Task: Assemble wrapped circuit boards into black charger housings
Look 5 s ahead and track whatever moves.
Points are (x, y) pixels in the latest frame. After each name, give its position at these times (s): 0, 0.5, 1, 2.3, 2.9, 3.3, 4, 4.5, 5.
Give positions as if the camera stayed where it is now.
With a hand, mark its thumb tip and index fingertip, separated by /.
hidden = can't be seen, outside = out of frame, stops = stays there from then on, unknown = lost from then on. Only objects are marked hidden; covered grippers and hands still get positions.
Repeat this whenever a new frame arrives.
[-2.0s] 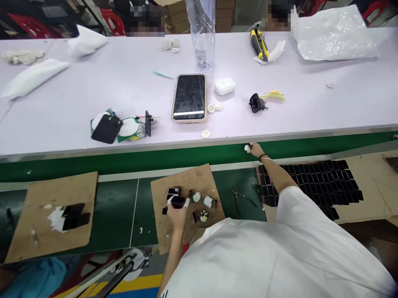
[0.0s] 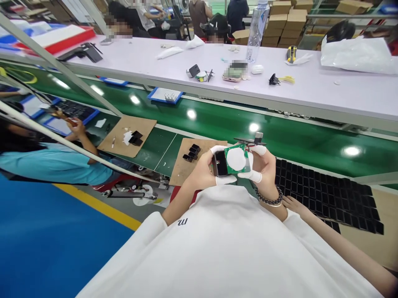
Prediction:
black charger housing: (222, 163) (219, 162) (220, 163) (219, 174) (222, 170) (223, 181) (226, 161) (226, 156) (223, 153)
white-wrapped circuit board with plug cap: (237, 159) (228, 167) (224, 172) (227, 182) (223, 167) (222, 173) hidden hidden hidden
left hand: (235, 178)/(231, 151) (234, 180)/(232, 147) (234, 186)/(235, 152) (236, 194)/(234, 167) (230, 186)/(231, 168) (222, 194)/(232, 179) (232, 166)/(227, 156) (223, 176)/(218, 157) (204, 178)/(202, 176)
right hand: (236, 173)/(245, 148) (230, 178)/(234, 154) (228, 184)/(236, 154) (227, 189)/(228, 167) (234, 165)/(233, 152) (230, 167)/(229, 160) (224, 164)/(224, 162) (226, 157)/(226, 153) (217, 154)/(219, 153)

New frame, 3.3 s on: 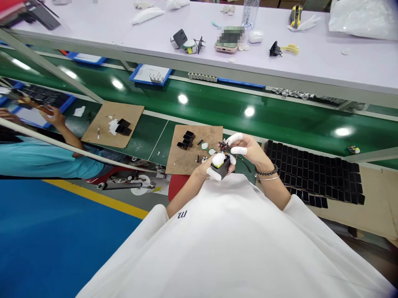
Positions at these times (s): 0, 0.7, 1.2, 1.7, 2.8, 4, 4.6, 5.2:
black charger housing: (221, 167) (224, 147) (223, 140) (219, 134) (226, 129) (217, 129) (217, 131) (228, 147)
left hand: (220, 181)/(230, 165) (229, 152)/(223, 142) (220, 163)/(214, 144) (201, 165)/(199, 164) (222, 148)/(224, 135) (212, 157)/(213, 152) (219, 144)/(211, 128) (237, 154)/(227, 135)
right hand: (227, 152)/(226, 146) (221, 151)/(221, 148) (222, 143)/(222, 139) (213, 141)/(214, 139) (225, 146)/(224, 133) (214, 137)/(215, 135) (219, 133)/(216, 139) (226, 134)/(219, 143)

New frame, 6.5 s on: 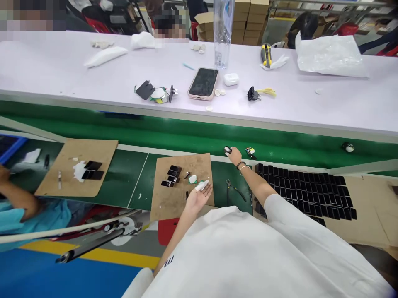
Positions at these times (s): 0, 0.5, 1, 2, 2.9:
black charger housing: (228, 150) (218, 146) stops
black charger housing: (167, 184) (167, 184) (166, 175) (180, 173) (194, 198)
white-wrapped circuit board with plug cap: (251, 151) (241, 146) (235, 149) (212, 165) (235, 214)
left hand: (203, 185)/(206, 179) (180, 174)/(179, 171) (177, 173)/(165, 167) (188, 178)/(170, 167) (208, 211)/(186, 200)
right hand: (225, 153)/(227, 151) (238, 148)/(242, 146) (232, 147)/(235, 145) (209, 161)/(211, 160) (242, 188)/(218, 187)

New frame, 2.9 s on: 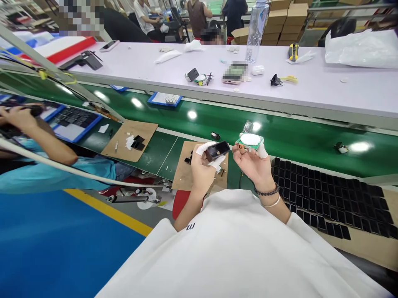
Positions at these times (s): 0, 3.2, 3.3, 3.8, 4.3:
black charger housing: (217, 151) (226, 159) (225, 158) (229, 160) hidden
white-wrapped circuit board with plug cap: (250, 141) (243, 169) (240, 168) (231, 158) (226, 162)
left hand: (227, 157)/(213, 145) (247, 171)/(228, 155) (245, 170)/(228, 154) (235, 168)/(233, 147) unknown
right hand: (256, 138)/(237, 142) (226, 183)/(245, 159) (226, 179)/(244, 157) (235, 166)/(242, 150) (231, 169)/(236, 155)

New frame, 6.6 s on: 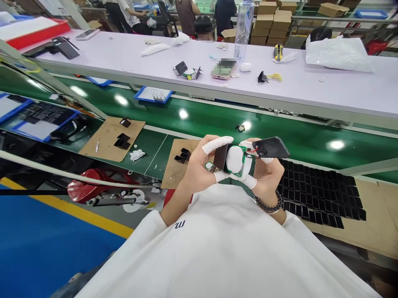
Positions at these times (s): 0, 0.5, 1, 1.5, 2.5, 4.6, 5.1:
white-wrapped circuit board with plug cap: (235, 160) (237, 162) (235, 167) (235, 165) (224, 157) hidden hidden
white-wrapped circuit board with plug cap: (241, 128) (241, 128) (241, 128) (241, 128) (241, 128) hidden (201, 142)
left hand: (237, 172)/(232, 141) (240, 178)/(236, 145) (238, 181)/(233, 148) (238, 178)/(235, 148) (217, 162)/(223, 147) unknown
right hand: (230, 177)/(241, 151) (232, 180)/(244, 153) (232, 182)/(242, 162) (232, 185)/(242, 157) (233, 138)/(231, 152) unknown

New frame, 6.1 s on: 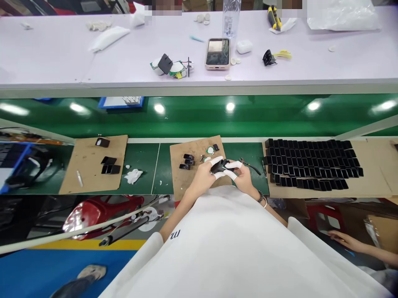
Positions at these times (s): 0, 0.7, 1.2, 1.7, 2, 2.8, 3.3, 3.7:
black charger housing: (218, 167) (212, 175) (210, 177) (212, 175) (214, 172) (224, 157) (221, 156) (218, 153)
left hand: (225, 173)/(224, 159) (224, 180)/(215, 169) (223, 182)/(215, 169) (225, 180)/(216, 166) (225, 178)/(214, 158) (206, 168)/(208, 159) (201, 162)/(203, 156) (208, 162)/(208, 152)
right hand: (222, 172)/(226, 168) (219, 178)/(215, 167) (217, 181)/(212, 170) (219, 178)/(223, 171) (220, 176)/(223, 173) (224, 157)/(222, 155) (220, 158)/(218, 156) (215, 155)/(219, 154)

